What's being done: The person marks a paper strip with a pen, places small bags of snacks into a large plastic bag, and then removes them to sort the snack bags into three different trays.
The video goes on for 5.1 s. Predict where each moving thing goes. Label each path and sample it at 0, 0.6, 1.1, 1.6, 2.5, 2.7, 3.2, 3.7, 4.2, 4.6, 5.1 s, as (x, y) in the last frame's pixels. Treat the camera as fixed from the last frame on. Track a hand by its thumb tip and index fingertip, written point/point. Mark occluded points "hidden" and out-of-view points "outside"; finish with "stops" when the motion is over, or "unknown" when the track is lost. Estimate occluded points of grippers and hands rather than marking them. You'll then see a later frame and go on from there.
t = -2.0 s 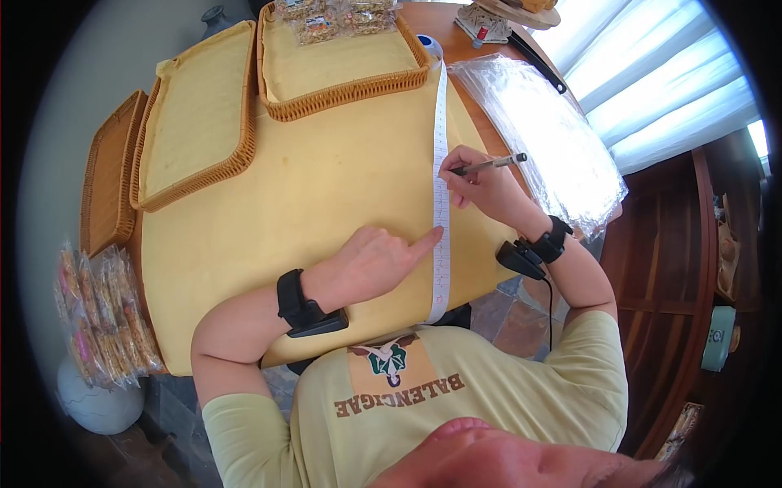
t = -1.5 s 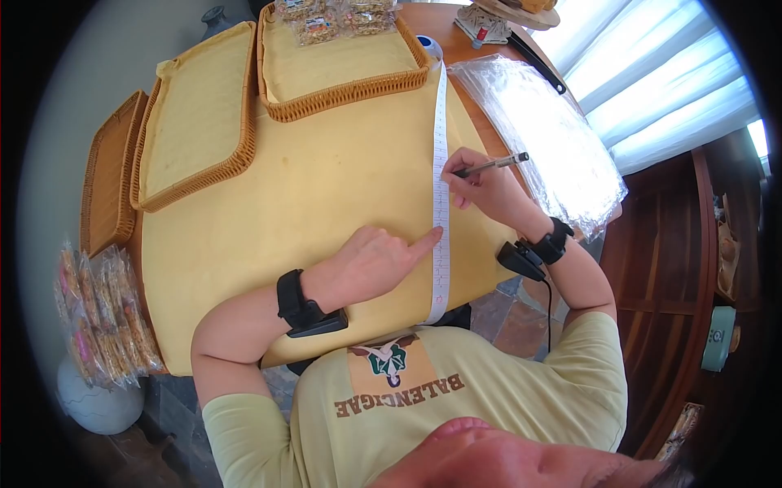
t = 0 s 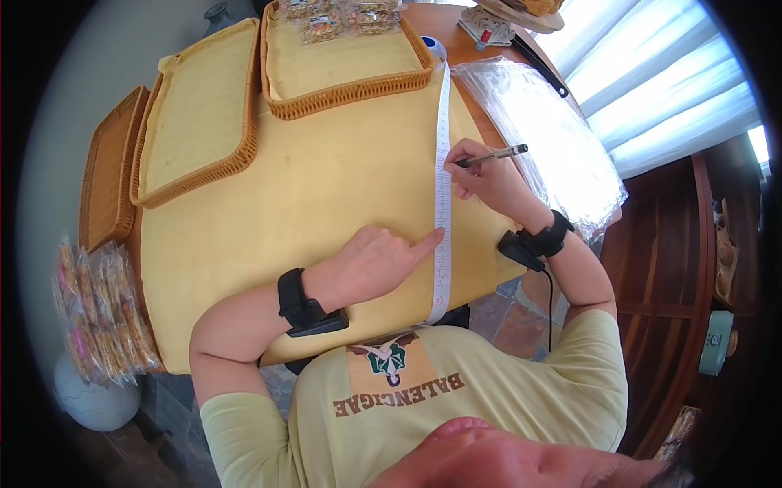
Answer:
black and clear pen: (487, 156) (494, 152) (486, 149) (486, 149) (488, 139) (486, 138) (484, 139) (486, 141) (488, 130) stops
right hand: (449, 170)/(452, 169) (452, 164)/(454, 163) (448, 162)/(452, 160) (449, 162)/(453, 161) (451, 153)/(453, 154) (448, 152)/(451, 153) (447, 153)/(451, 152) (448, 155)/(452, 156) (451, 145)/(453, 145) stops

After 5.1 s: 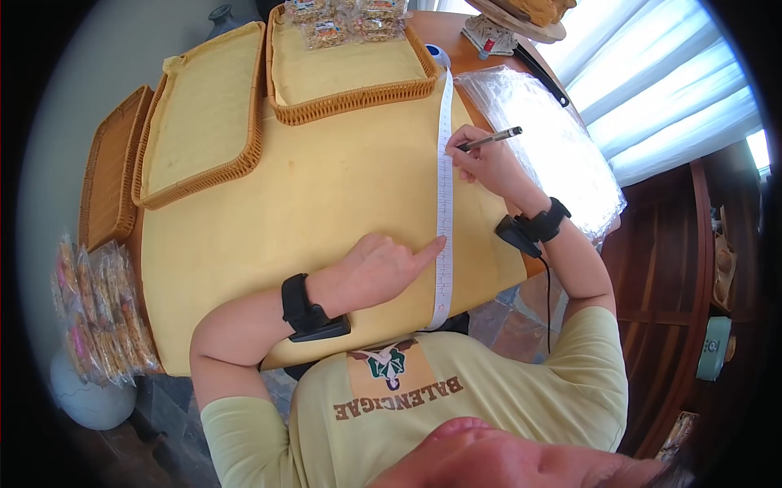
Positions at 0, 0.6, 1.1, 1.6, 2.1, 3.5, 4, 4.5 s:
black and clear pen: (485, 139) (502, 141) (555, 174) (564, 238) (530, 276) (496, 307) (513, 284) (576, 244)
left hand: (402, 266)/(442, 235) (402, 265)/(437, 238) (412, 221)/(425, 196) (426, 268)/(443, 240) (437, 274)/(454, 229) (462, 330)/(462, 258) (465, 351)/(478, 296) (435, 268)/(453, 244)
right hand: (451, 153)/(454, 154) (461, 151)/(461, 151) (498, 164)/(489, 167) (509, 218)/(498, 216) (467, 263)/(460, 254) (433, 304)/(438, 289) (421, 310)/(410, 290) (526, 249)/(518, 249)

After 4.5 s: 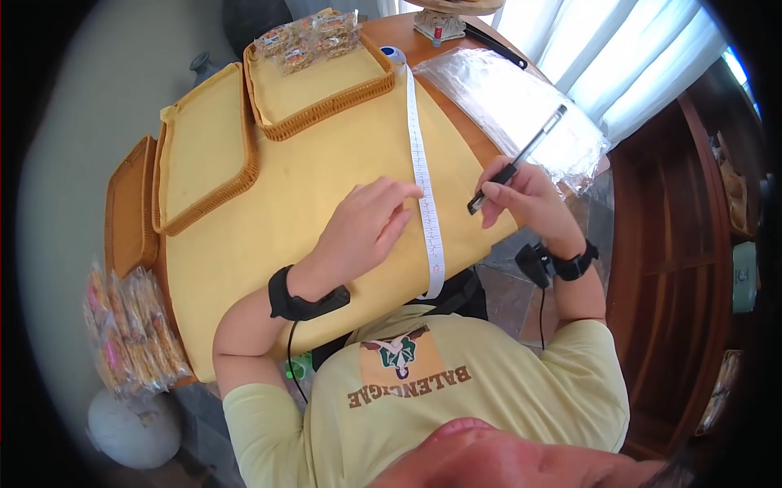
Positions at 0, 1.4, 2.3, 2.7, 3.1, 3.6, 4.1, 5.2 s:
black and clear pen: (518, 160) (453, 50) stops
left hand: (407, 221)/(416, 195) (406, 233)/(413, 222) unknown
right hand: (485, 185)/(482, 190) (475, 45)/(471, 41) unknown

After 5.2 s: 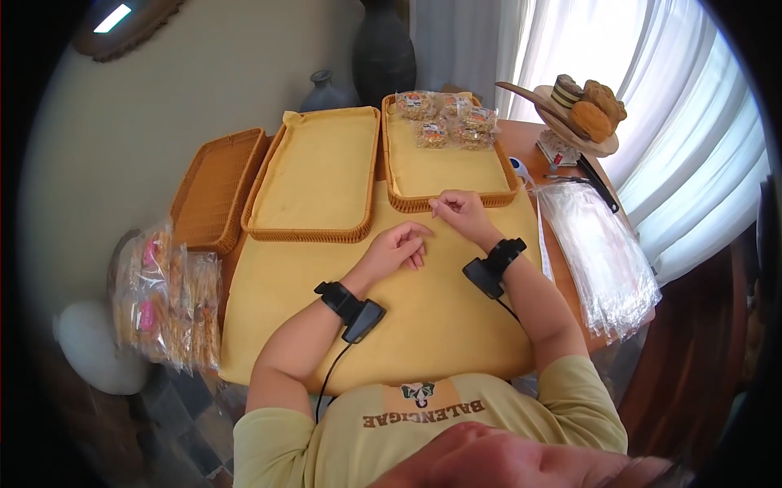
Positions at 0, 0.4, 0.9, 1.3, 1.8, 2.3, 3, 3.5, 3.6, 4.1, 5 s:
small wrapped snack pack: (431, 134) (431, 134) (436, 131) (429, 133) (419, 94) (424, 105) (414, 95) stops
small wrapped snack pack: (450, 104) (450, 104) (450, 104) (450, 104) (450, 104) (450, 104) (478, 88) (462, 100) (470, 103) (456, 100) (456, 100)
small wrapped snack pack: (477, 121) (477, 121) (477, 121) (477, 121) (477, 121) (477, 121) (477, 121) (477, 121) (477, 121) (478, 132) (418, 134)
left hand: (421, 238)/(430, 232) (426, 251)/(435, 249) (430, 138)/(434, 116) (435, 152)/(432, 122) (419, 108)/(417, 81) (419, 110)/(429, 87) (477, 117)/(483, 82) (473, 107)/(470, 86) (484, 108)/(480, 92) (478, 151)/(488, 121) (413, 152)/(429, 123)
right hand: (432, 206)/(438, 214) (442, 205)/(444, 196) (442, 207)/(444, 200) stops

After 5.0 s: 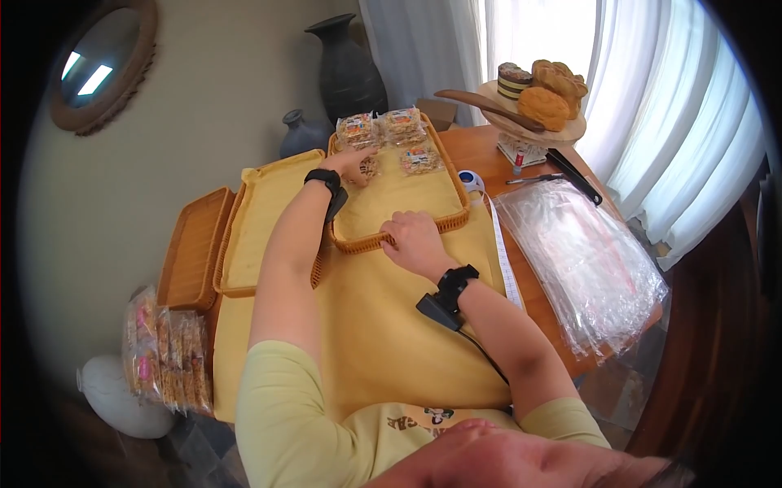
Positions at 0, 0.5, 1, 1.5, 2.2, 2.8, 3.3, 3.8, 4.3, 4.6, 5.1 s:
white tape measure with blue case: (470, 181) (470, 181) (470, 181) (470, 181) (470, 181) (485, 167) stops
small wrapped snack pack: (419, 160) (420, 161) (412, 158) (402, 158) stops
left hand: (362, 187)/(375, 152) (396, 177)/(412, 149) (411, 172)/(425, 152) (391, 204)/(409, 173) (319, 382)/(336, 356) (312, 387)/(326, 359) (318, 377)/(333, 354) (323, 361)/(335, 343) (328, 349)/(341, 341) (321, 336)/(334, 333) (318, 329)/(309, 338)
right hand: (386, 242)/(390, 237) (386, 243)/(389, 236) (387, 242)/(389, 235) (386, 241)/(388, 235) (464, 171)/(460, 156) (484, 171)/(483, 155) (482, 175)/(488, 153) (434, 216)/(439, 213) (476, 187)/(469, 196) (476, 192)/(468, 188) (480, 197)/(475, 184)

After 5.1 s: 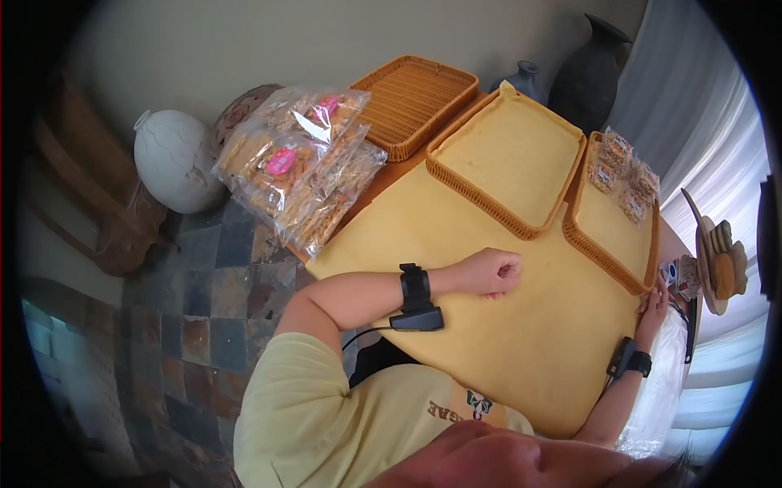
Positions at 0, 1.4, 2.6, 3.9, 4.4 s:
left hand: (520, 282)/(504, 281) (487, 207)/(485, 213) (495, 215)/(496, 211) (507, 214)/(508, 206) (207, 115)/(205, 113)

